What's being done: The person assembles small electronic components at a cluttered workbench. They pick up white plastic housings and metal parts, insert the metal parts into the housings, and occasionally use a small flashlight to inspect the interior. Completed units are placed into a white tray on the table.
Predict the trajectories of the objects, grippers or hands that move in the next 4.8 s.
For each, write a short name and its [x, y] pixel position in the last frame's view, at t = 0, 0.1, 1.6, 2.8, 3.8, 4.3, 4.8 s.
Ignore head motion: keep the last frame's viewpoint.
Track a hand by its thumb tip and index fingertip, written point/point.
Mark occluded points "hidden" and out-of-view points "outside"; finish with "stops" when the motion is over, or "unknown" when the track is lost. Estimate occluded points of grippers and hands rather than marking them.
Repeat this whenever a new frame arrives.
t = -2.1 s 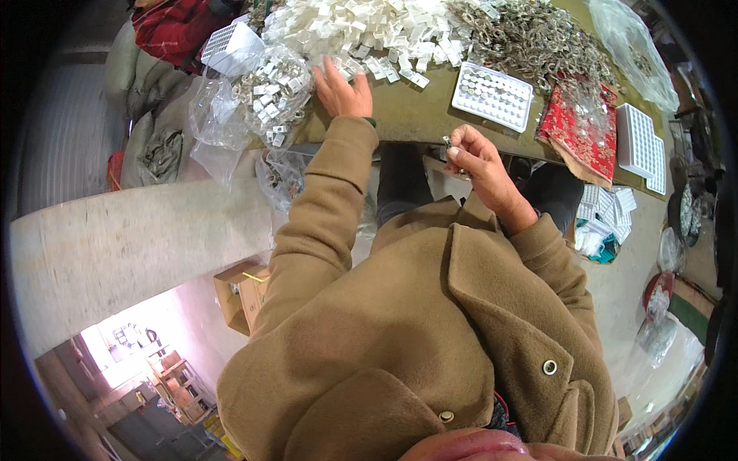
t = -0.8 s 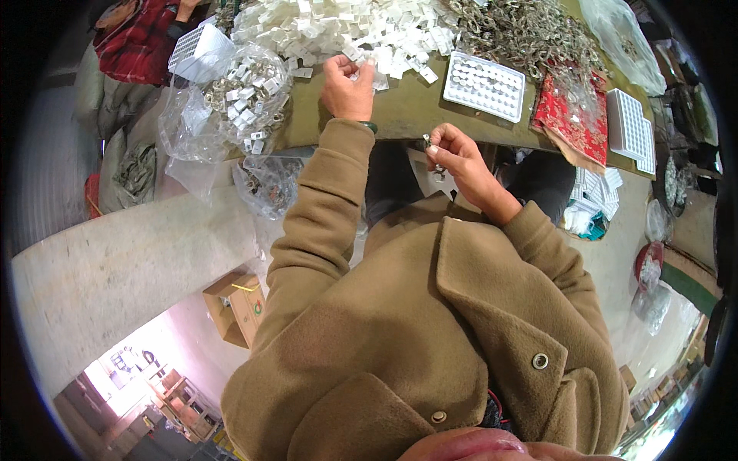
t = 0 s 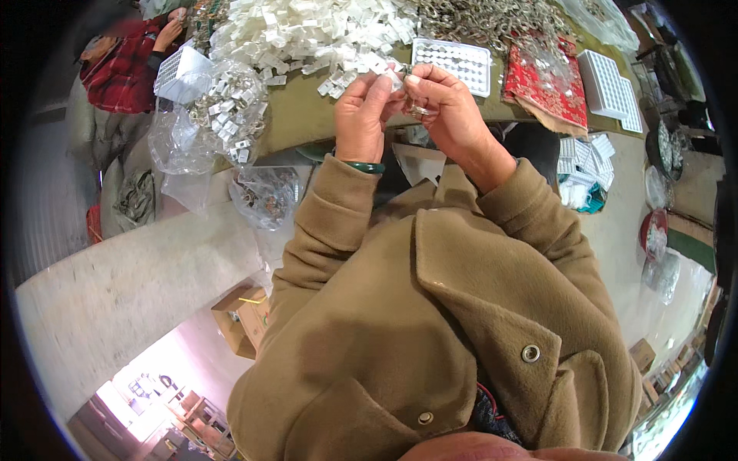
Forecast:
metal keyring with clasp: [419, 108] [420, 110] [429, 125] [425, 108] [427, 118] [434, 116] [440, 115]
white plastic housing: [389, 76] [389, 74] [399, 83] [406, 93] [412, 86] [416, 95] [424, 87]
left hand: [376, 74]/[385, 66] [389, 82]/[394, 69] [402, 91]/[406, 86] [410, 107]/[416, 103] [408, 100]/[414, 93] [414, 104]/[419, 93] [423, 100]/[421, 91]
right hand: [411, 78]/[411, 79] [414, 83]/[414, 83] [425, 104]/[420, 81] [458, 74]/[461, 71] [440, 69]/[441, 62] [423, 97]/[426, 91] [436, 96]/[430, 91]

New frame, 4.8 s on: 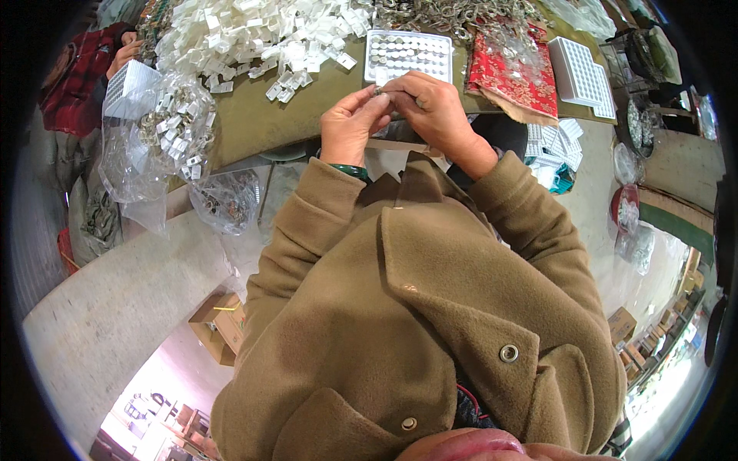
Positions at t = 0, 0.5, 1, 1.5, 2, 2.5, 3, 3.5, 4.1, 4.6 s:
metal keyring with clasp: [398, 111] [406, 109] hidden hidden hidden [399, 139] hidden hidden hidden hidden
white plastic housing: [381, 83] [387, 89] [391, 90] [390, 100] [391, 100] [392, 102] [390, 112] [417, 132] [426, 115] [422, 113]
left hand: [379, 98]/[378, 86] [381, 91]/[390, 93] [389, 97]/[395, 92] [392, 104]/[390, 87] [387, 105]/[397, 98] [375, 104]/[381, 104] [375, 104]/[391, 106] [404, 117]/[412, 123] [404, 108]/[422, 111] [402, 113]/[419, 116]
right hand: [393, 93]/[387, 88] [431, 59]/[431, 55] [407, 88]/[405, 78] [407, 97]/[404, 94] [393, 86]/[386, 95] [392, 101]/[372, 95] [391, 123]/[384, 95] [421, 137]/[413, 119] [424, 122]/[411, 102] [416, 119]/[405, 109]

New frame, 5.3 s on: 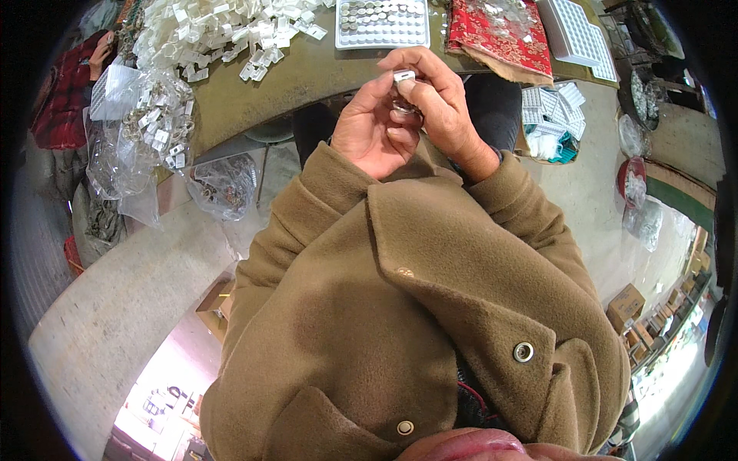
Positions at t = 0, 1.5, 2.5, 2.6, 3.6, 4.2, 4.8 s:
metal keyring with clasp: [402, 106] hidden hidden hidden hidden hidden [362, 112]
white plastic housing: [405, 80] [398, 97] [382, 95] [382, 96] [359, 71] [367, 83] [367, 84]
left hand: [382, 72]/[401, 79] [393, 94]/[406, 94] [369, 95]/[391, 92] [370, 96]/[391, 92] [340, 75]/[355, 72] [356, 81]/[368, 88] [351, 83]/[364, 87]
right hand: [407, 91]/[388, 73] [444, 72]/[443, 59] [406, 84]/[400, 71] [406, 84]/[401, 72] [386, 62]/[380, 53] [384, 78]/[380, 72] [373, 77]/[370, 76]

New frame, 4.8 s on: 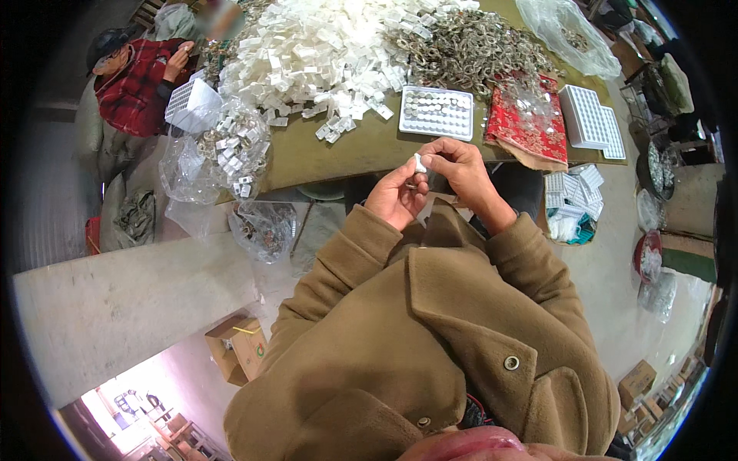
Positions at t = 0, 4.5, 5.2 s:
white plastic housing: [420, 164] hidden [309, 157]
left hand: [407, 161]/[417, 166] [123, 423]/[136, 423] [320, 145]/[323, 141]

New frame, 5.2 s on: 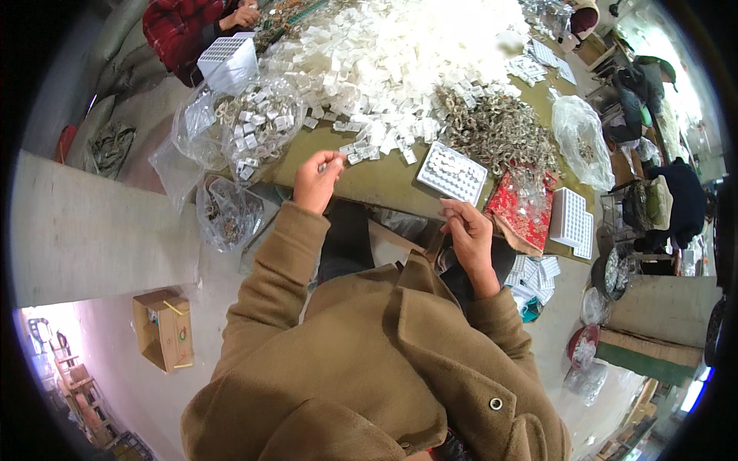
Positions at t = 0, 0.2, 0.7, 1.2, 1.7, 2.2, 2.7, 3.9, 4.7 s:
white plastic housing: hidden hidden [348, 135] [331, 154] [352, 146] [401, 140] [395, 155] [375, 165] [395, 173]
metal keyring with clasp: hidden hidden hidden [465, 137] [441, 117] hidden hidden hidden [417, 182]
left hand: [339, 161]/[341, 157] [345, 152]/[340, 146] [347, 141]/[344, 140] [328, 153]/[328, 147] [334, 131]/[344, 136] [399, 145]/[406, 145] [391, 149]/[396, 152] [375, 144]/[385, 149] [404, 182]/[406, 188]
right hand: [451, 212]/[443, 202] [444, 210]/[437, 201] [467, 163]/[467, 159] [465, 137]/[465, 134] [448, 114]/[445, 108] [407, 129]/[408, 127] [404, 128]/[416, 109] [409, 141]/[402, 139] [423, 183]/[416, 173]

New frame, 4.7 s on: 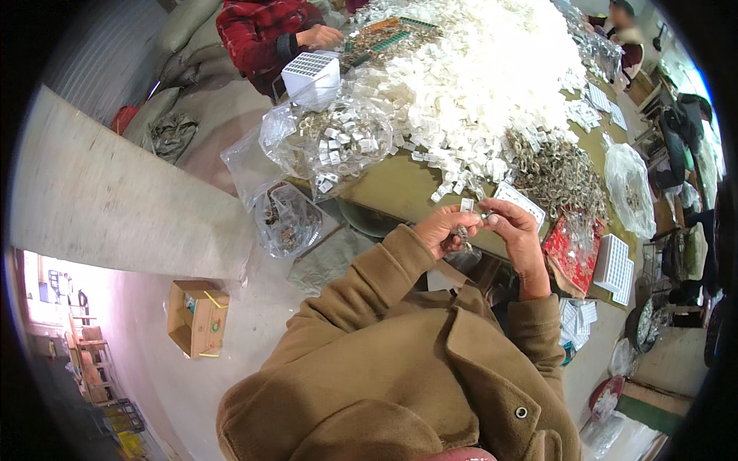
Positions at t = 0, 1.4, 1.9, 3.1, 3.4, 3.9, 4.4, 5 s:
metal keyring with clasp: [462, 236] hidden hidden hidden hidden hidden hidden [458, 257]
white plastic housing: [467, 207] [478, 235] [479, 221] [490, 218] [494, 222] [478, 220] [477, 216] [483, 220]
metal keyring with clasp: [485, 218] [501, 240] [496, 266] [486, 263] [485, 258] [494, 246] [496, 261] [487, 250]
left hand: [475, 216]/[475, 222] [487, 245]/[487, 242] [473, 227]/[480, 226] [480, 231]/[484, 218] [484, 236]/[486, 226] [479, 232]/[481, 232] [470, 217]/[477, 218] [478, 228]/[483, 228]
right hand: [491, 219]/[486, 209] [504, 235]/[506, 230] [495, 241]/[496, 238] [490, 238]/[491, 238] [489, 237]/[491, 238] [491, 244]/[492, 232] [501, 241]/[506, 238] [529, 235]/[529, 234]

